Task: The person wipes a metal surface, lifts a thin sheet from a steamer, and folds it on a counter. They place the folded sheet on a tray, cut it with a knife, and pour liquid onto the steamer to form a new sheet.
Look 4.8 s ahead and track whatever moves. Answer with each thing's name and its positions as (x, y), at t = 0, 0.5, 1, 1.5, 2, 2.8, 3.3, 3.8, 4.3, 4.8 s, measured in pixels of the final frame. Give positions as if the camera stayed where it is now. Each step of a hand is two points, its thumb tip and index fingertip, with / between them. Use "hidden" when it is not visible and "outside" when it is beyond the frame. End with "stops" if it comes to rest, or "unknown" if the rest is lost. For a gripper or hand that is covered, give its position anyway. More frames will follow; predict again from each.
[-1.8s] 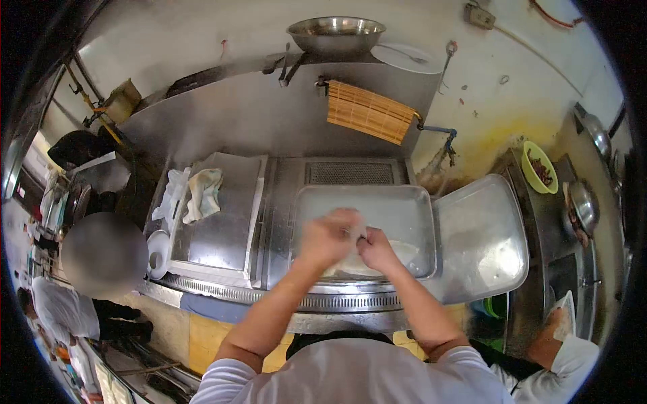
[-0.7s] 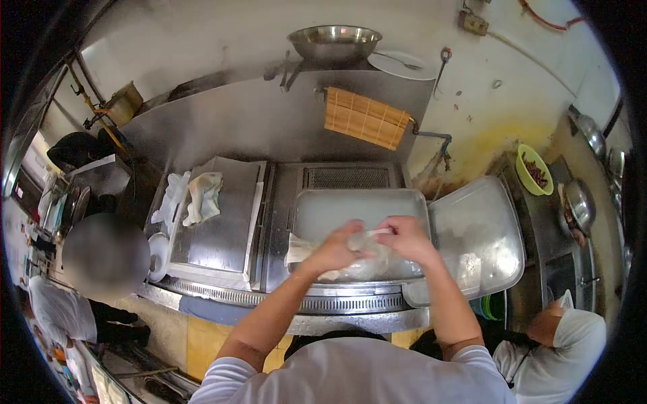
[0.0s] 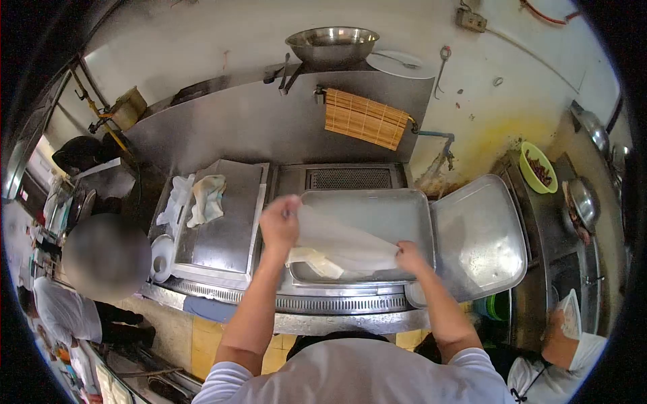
thin white cloth: (342, 246) (346, 261) (351, 264) (342, 261) (335, 256) (343, 239) (354, 253) (341, 245) (339, 253) (382, 235)
left hand: (299, 208)/(302, 201) (301, 239)/(301, 238) (360, 237)/(362, 234) (282, 243)/(278, 245) (366, 201)/(369, 191) (297, 201)/(304, 193) (332, 248)/(332, 248) (295, 217)/(302, 204) (302, 230)/(311, 221) (327, 251)/(318, 257)
right hand: (397, 250)/(394, 245) (396, 255)/(399, 252) (362, 243)/(357, 237) (398, 248)/(397, 247) (361, 208)/(354, 205) (388, 238)/(386, 234) (382, 248)/(381, 243) (389, 240)/(383, 234) (368, 240)/(365, 234) (428, 185)/(424, 190)

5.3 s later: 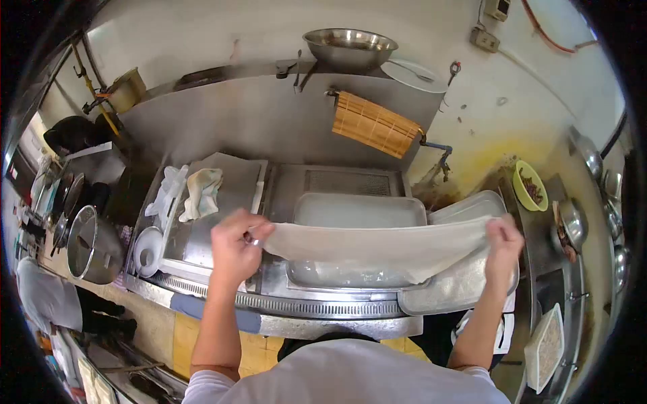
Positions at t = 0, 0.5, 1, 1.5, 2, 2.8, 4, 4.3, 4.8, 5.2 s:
thin white cloth: (379, 248) (365, 231) (362, 238) (351, 238) (351, 238) hidden hidden hidden hidden hidden
left hand: (274, 227)/(268, 224) (335, 221)/(327, 205) (313, 276)/(316, 267) (312, 320)/(305, 311) (227, 385)/(221, 380) outside unknown
right hand: (489, 222)/(486, 226) (402, 233)/(403, 212) (408, 279)/(411, 275) (355, 312)/(355, 298) (236, 383)/(225, 369) outside outside outside outside unknown

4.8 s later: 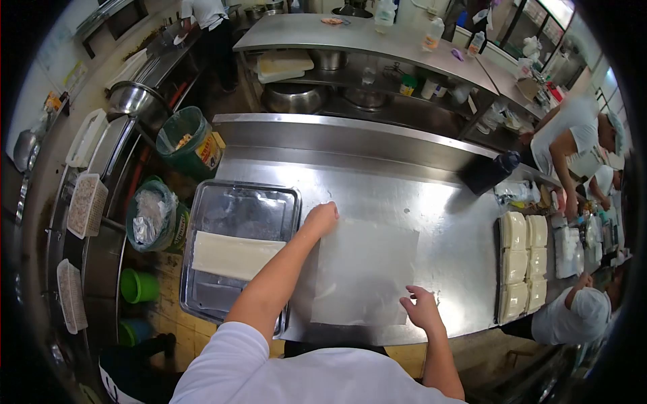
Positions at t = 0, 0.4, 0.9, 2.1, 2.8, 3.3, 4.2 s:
translucent rice noodle sheet: (366, 273) (362, 276) (360, 277) (362, 284) (353, 282) (373, 280) (363, 288)
left hand: (335, 217)/(333, 214) (334, 227)/(331, 223) (337, 225)/(334, 223) (321, 289)/(323, 286) (311, 283)/(312, 278) (327, 256)/(325, 251) (335, 265)/(333, 262)
right hand: (402, 300)/(408, 288) (393, 246)/(396, 234) (368, 235)/(367, 233) (423, 290)/(419, 282) (379, 282)/(396, 261) (320, 280)/(333, 255) (364, 273)/(359, 267)

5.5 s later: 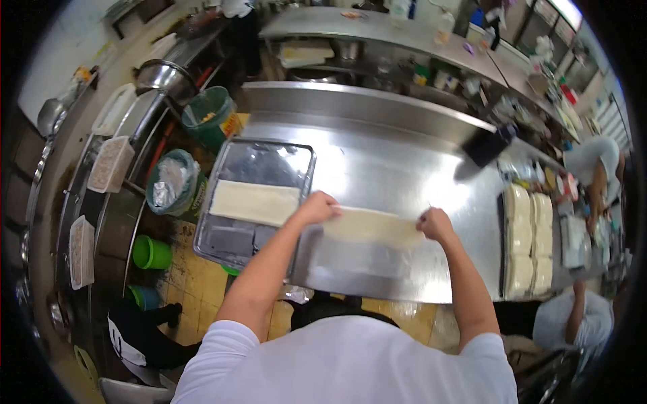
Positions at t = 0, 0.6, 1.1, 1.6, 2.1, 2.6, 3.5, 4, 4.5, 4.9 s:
translucent rice noodle sheet: (370, 232) (373, 252) (362, 263) (362, 265) (364, 268) (370, 265) (479, 277) (385, 253) (275, 228) (252, 200)
left hand: (340, 215)/(337, 210) (333, 240)/(333, 233) (312, 256)/(313, 251) (299, 238)/(299, 233) (331, 255)/(325, 255) (333, 247)/(325, 249) (503, 255)/(496, 252) (372, 210)/(359, 211) (231, 201)/(228, 207) (212, 181)/(213, 184)
right hand: (419, 226)/(422, 224) (422, 248)/(420, 245) (408, 265)/(407, 257) (333, 244)/(337, 237) (339, 252)/(341, 245) (397, 285)/(400, 277) (436, 279)/(432, 272) (419, 268)/(407, 256) (316, 229)/(313, 225) (282, 197)/(279, 193)

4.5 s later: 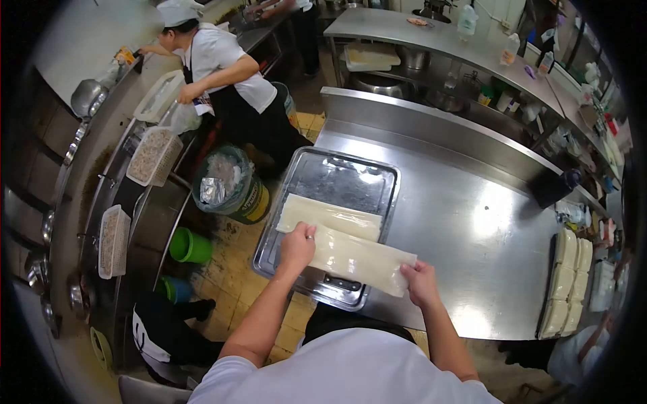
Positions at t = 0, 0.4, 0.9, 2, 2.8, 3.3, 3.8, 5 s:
translucent rice noodle sheet: (356, 260) (329, 223) stops
black-handled cleaver: (323, 278) (323, 278) (323, 278) (323, 278) (303, 263) (321, 225) stops
left hand: (313, 227)/(307, 233) (285, 197)/(284, 200) (286, 195)/(284, 198) (286, 261)/(278, 249) (273, 237)/(271, 227) (271, 226)/(271, 216) (274, 236)/(274, 226) (286, 244)/(288, 235)
right hand: (401, 267)/(397, 261) (368, 227)/(364, 221) (367, 226)/(364, 219) (341, 278)/(346, 270) (324, 286)/(329, 278) (317, 242)/(308, 255) stops

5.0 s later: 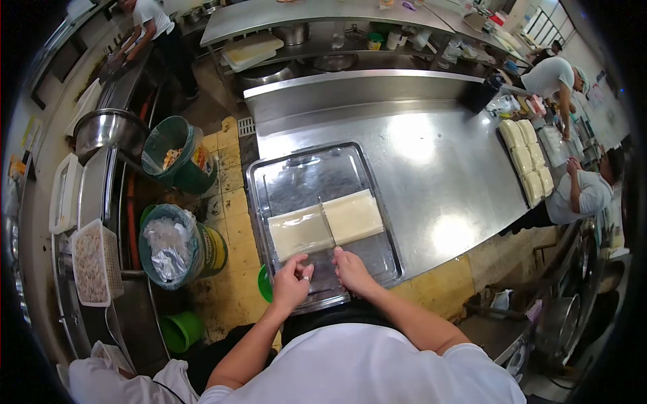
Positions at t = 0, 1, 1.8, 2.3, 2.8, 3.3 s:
black-handled cleaver: (328, 227) (330, 232) (328, 233) (342, 276) (350, 274) (348, 272)
left hand: (311, 268)/(306, 258) (327, 205)/(321, 197) (292, 244)/(289, 236) (303, 265)/(300, 259) (352, 268)/(346, 261) (333, 263)/(328, 255)
right hand: (337, 248)/(334, 266) (338, 251)/(337, 265) (342, 257)/(340, 262) (375, 281)/(366, 268) (381, 278)/(372, 268) (372, 274)/(365, 266)

